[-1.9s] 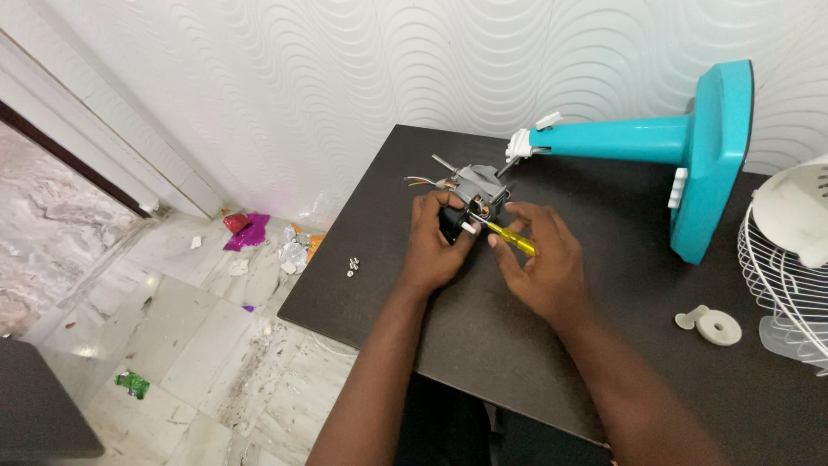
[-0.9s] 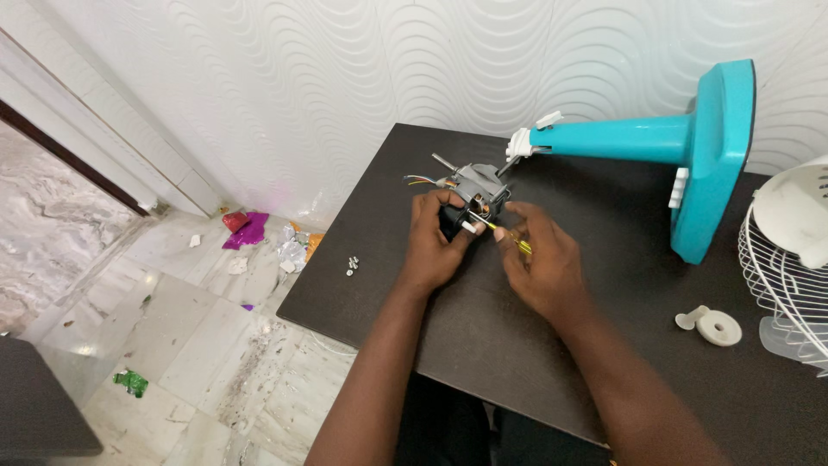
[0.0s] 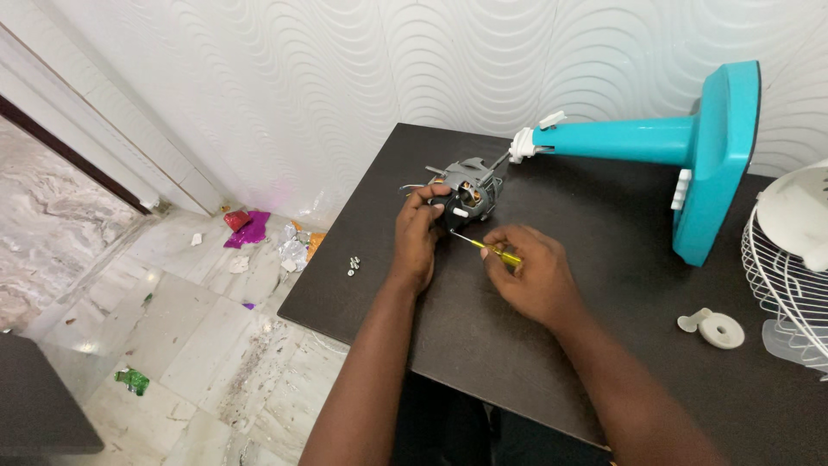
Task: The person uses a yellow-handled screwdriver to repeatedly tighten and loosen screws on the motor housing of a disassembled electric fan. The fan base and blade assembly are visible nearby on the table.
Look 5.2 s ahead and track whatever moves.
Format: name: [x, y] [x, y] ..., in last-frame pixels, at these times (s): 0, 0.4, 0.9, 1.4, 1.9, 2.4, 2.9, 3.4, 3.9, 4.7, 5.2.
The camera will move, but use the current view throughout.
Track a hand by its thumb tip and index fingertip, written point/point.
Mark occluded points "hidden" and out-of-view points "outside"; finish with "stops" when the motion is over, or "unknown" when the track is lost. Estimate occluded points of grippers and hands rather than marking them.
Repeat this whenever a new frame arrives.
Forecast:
yellow-handled screwdriver: [488, 249] [485, 247] [484, 247] [482, 246] [482, 248] [511, 232] [507, 238] [495, 234] [496, 234] [502, 236] [507, 248]
grey fan motor: [466, 193] [467, 194] [467, 195] [467, 195] [467, 195] [473, 195] [476, 197] [477, 199] [477, 199] [479, 197] [489, 199]
left hand: [437, 208]/[446, 189] [440, 205]/[448, 192] [440, 205]/[447, 192] [440, 205]/[448, 192] [448, 205]/[448, 191] [458, 222]/[449, 197] [466, 227]/[458, 201] [468, 231]/[462, 203] [465, 231]/[461, 205] [471, 236]/[465, 212] [476, 238]/[476, 216]
right hand: [485, 254]/[490, 241] [487, 248]/[490, 241] [486, 248]/[486, 229] [485, 251]/[488, 226] [482, 257]/[482, 227] [503, 235]/[516, 225] [499, 244]/[504, 229] [496, 248]/[499, 238] [499, 247]/[500, 237] [491, 239]/[493, 222] [495, 251]/[494, 238]

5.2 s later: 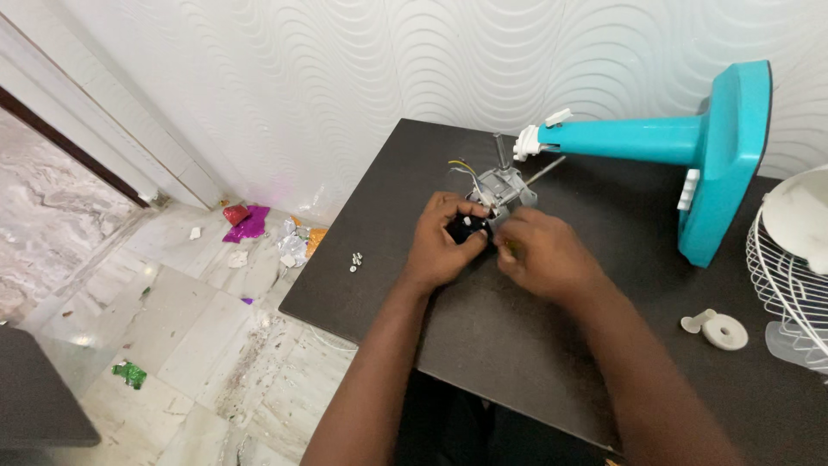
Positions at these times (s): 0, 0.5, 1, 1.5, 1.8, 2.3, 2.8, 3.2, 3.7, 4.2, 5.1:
yellow-handled screwdriver: [512, 247] [524, 231] [526, 229] [527, 225] [525, 221] [520, 225] [519, 222] hidden hidden hidden hidden
grey fan motor: [494, 198] [479, 191] [479, 190] [482, 192] [482, 192] [481, 191] [485, 186] [485, 185] [488, 180] [494, 184] [488, 187]
left hand: [480, 237]/[481, 215] [458, 206]/[456, 198] [482, 222]/[467, 202] [487, 227]/[476, 208] [490, 229]/[475, 206] [470, 207]/[471, 200] [475, 201]/[463, 205] [482, 209]/[472, 205] [477, 220]/[471, 200] [484, 224]/[474, 201] [478, 209]/[470, 200]
right hand: [500, 250]/[499, 237] [516, 235]/[520, 225] [515, 228]/[520, 221] [525, 224]/[528, 221] [534, 220]/[533, 218] [523, 225]/[528, 219] [503, 222]/[511, 212] [499, 222]/[513, 219] [478, 225]/[482, 206] [477, 235]/[481, 214] [489, 240]/[495, 231]

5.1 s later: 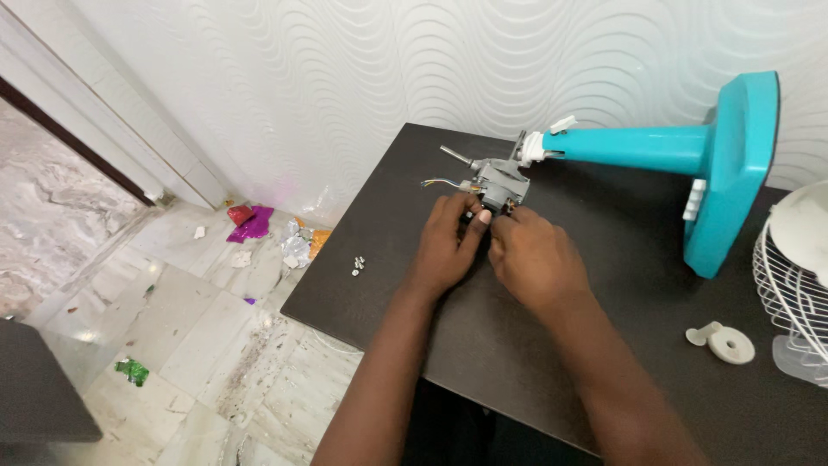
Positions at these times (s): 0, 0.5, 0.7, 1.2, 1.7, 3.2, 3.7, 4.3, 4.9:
yellow-handled screwdriver: hidden [543, 228] [561, 216] [586, 196] [579, 181] [544, 207] [542, 214] [531, 225] [538, 229]
grey fan motor: [498, 190] [497, 189] [493, 189] [486, 185] [488, 184] [476, 181] [478, 178] [473, 183] [473, 183]
small metal screw: hidden [540, 171] [540, 171] [540, 171] [540, 171] [523, 209] [522, 215] [514, 224] [502, 233]
left hand: [487, 212]/[479, 203] [481, 207]/[474, 201] [478, 205]/[469, 202] [465, 192]/[458, 199] [483, 200]/[460, 196] [472, 199]/[445, 188] [471, 197]/[435, 181] [500, 241]/[486, 236] [498, 246]/[484, 234]
right hand: [498, 244]/[504, 235] [534, 233]/[539, 223] [558, 218]/[568, 217] [589, 208]/[603, 191] [608, 192]/[599, 180] [574, 212]/[560, 204] [573, 220]/[558, 209] [560, 244]/[549, 225] [549, 245]/[549, 224]

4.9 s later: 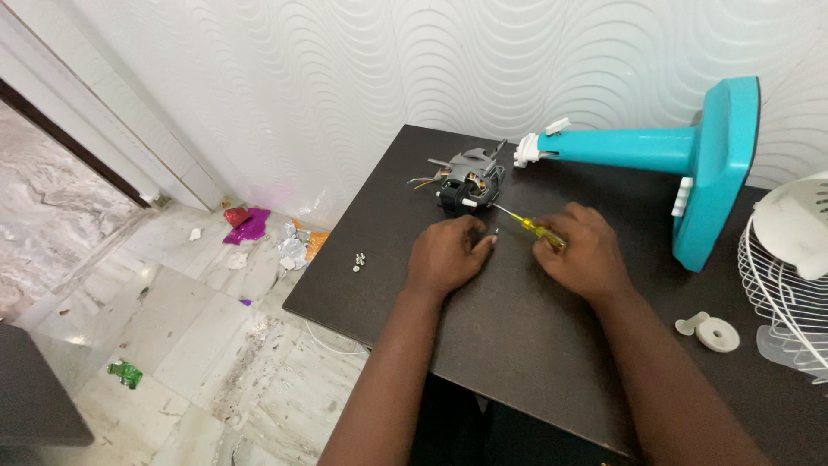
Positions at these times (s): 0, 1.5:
yellow-handled screwdriver: [530, 227] [511, 244]
small metal screw: [497, 230] [477, 249]
left hand: [493, 242]/[479, 231] [470, 251]/[464, 248]
right hand: [542, 243]/[542, 222] [524, 255]/[521, 239]

